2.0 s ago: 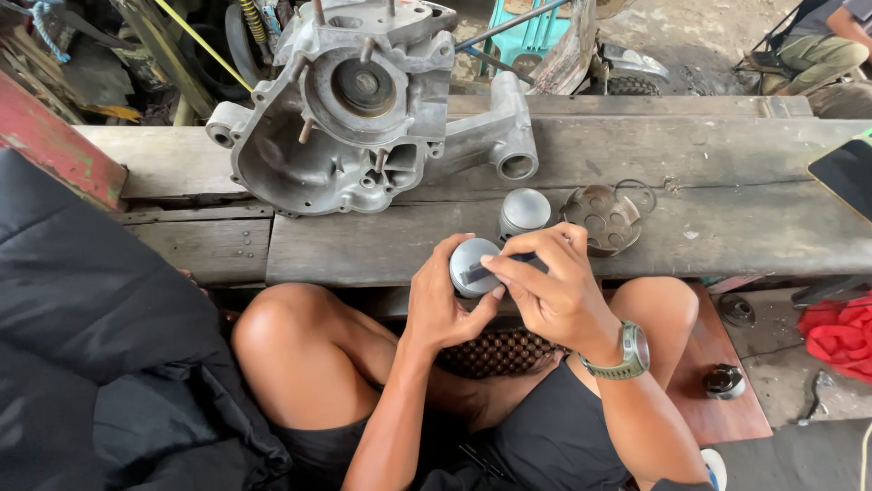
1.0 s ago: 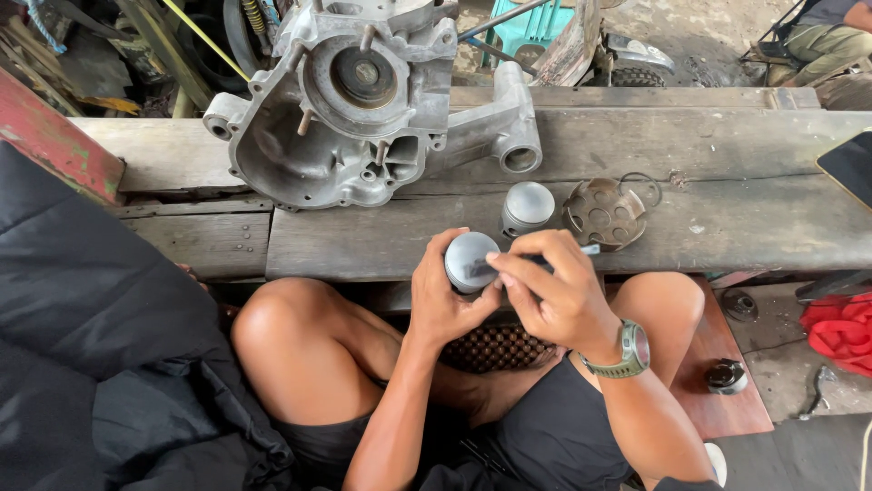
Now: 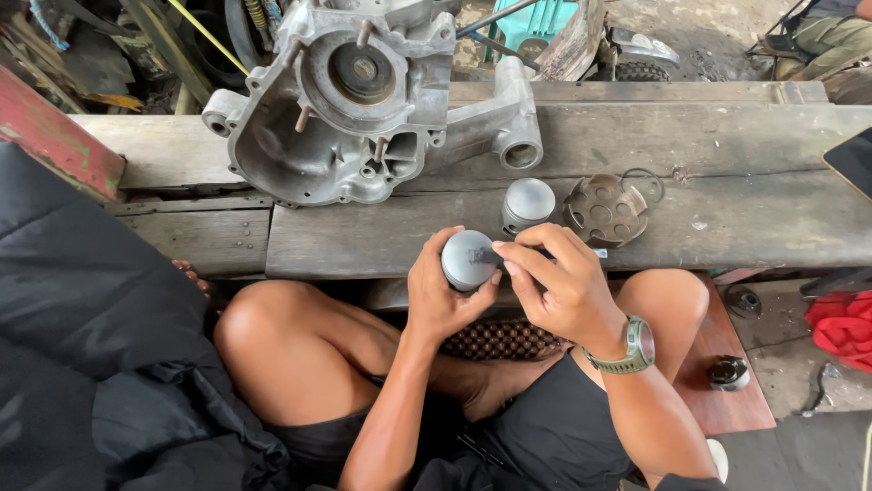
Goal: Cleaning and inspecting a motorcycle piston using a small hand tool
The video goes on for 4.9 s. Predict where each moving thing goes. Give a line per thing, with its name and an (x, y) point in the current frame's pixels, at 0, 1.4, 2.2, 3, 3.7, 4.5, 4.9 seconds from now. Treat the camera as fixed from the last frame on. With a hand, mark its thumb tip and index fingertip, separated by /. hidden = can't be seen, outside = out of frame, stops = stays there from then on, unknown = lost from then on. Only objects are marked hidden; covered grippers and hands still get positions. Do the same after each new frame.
right hand: (514, 257)/(497, 252) (507, 262)/(490, 257) (498, 273)/(486, 272) (505, 263)/(487, 264) (495, 274)/(482, 268) (488, 279)/(482, 273) (490, 279)/(478, 275)

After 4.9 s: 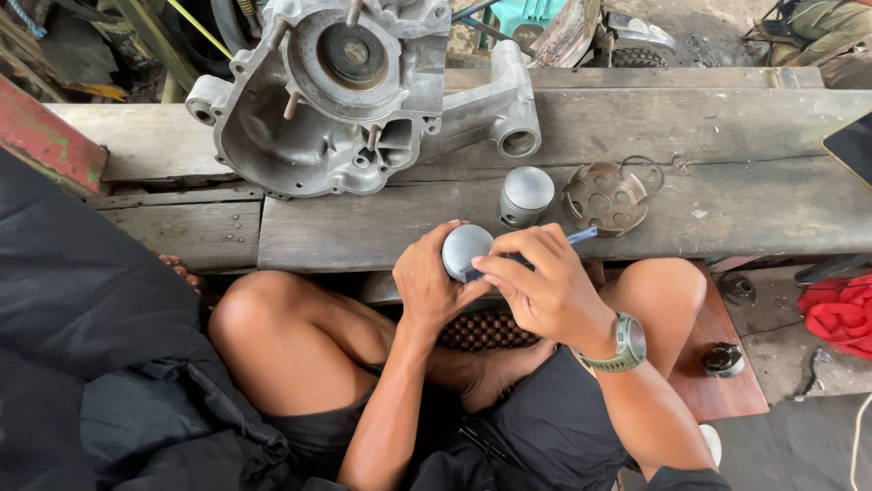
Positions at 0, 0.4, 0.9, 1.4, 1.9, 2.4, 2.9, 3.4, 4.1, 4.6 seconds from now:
thin blue scraper blade: (529, 254) (531, 253) (528, 255) (533, 254) (545, 247) (542, 247) (537, 250) (530, 257) (546, 242) (545, 244)
right hand: (489, 272)/(476, 268) (489, 271)/(479, 267) (486, 273)/(477, 270) (490, 269)/(480, 267) (501, 258)/(491, 253) (499, 256)/(490, 251) (492, 261)/(483, 255) (486, 272)/(478, 273) (502, 252)/(492, 248) (500, 255)/(487, 251)

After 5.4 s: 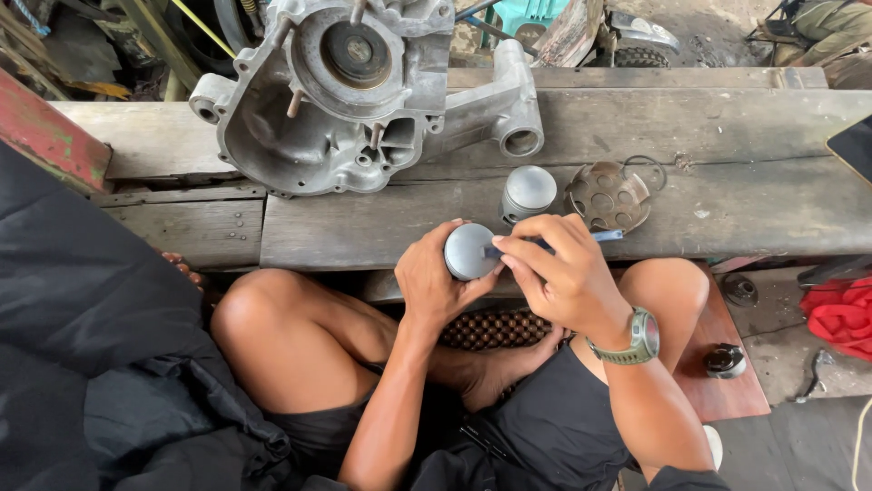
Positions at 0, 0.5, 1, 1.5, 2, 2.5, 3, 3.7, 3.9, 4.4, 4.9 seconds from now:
thin blue scraper blade: (550, 244) (548, 248) (542, 252) (532, 261) (530, 262) (538, 255) (550, 244) (545, 250) (543, 250) (544, 250) (549, 244)
right hand: (507, 253)/(495, 247) (503, 257)/(490, 252) (498, 265)/(485, 260) (489, 278)/(476, 270) (489, 277)/(479, 277) (496, 269)/(485, 267) (507, 254)/(498, 249) (503, 259)/(489, 257) (501, 260)/(490, 256) (501, 259)/(487, 254) (509, 251)/(497, 246)

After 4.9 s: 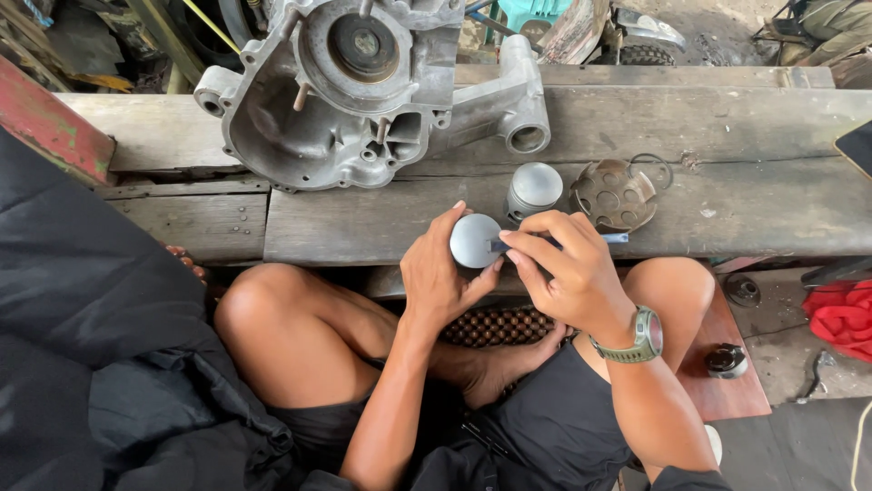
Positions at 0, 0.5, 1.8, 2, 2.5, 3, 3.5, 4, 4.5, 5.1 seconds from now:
thin blue scraper blade: (556, 241) (551, 246) (552, 247) (544, 253) (551, 245) (554, 244) (554, 244) (548, 248) stops
right hand: (515, 248)/(503, 242) (506, 254)/(492, 247) (505, 254)/(494, 247) (498, 261)/(486, 255) (506, 252)/(495, 246) (510, 250)/(499, 243) (510, 249)/(497, 243) (503, 257)/(488, 248) stops

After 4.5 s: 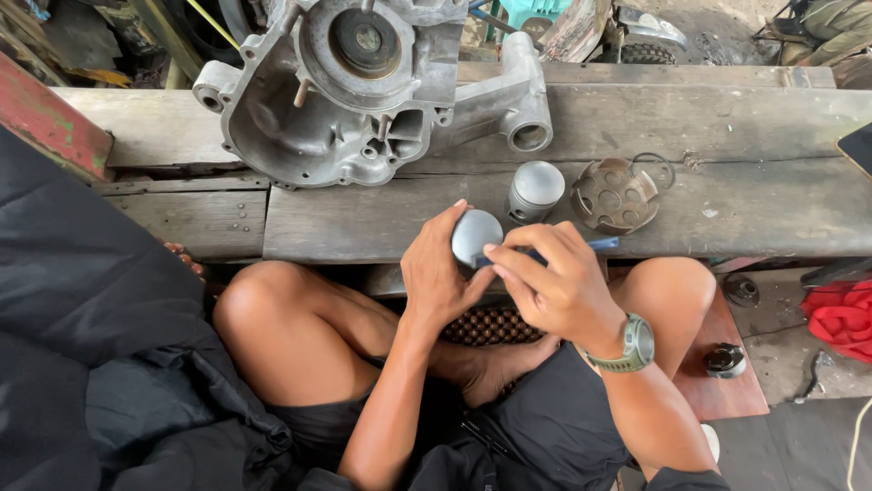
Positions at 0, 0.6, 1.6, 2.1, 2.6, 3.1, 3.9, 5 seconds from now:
right hand: (497, 260)/(485, 255) (500, 260)/(484, 252) (513, 248)/(501, 239) (512, 249)/(498, 240) (507, 252)/(493, 244) (500, 259)/(484, 253) (508, 250)/(495, 242) (499, 262)/(485, 254)

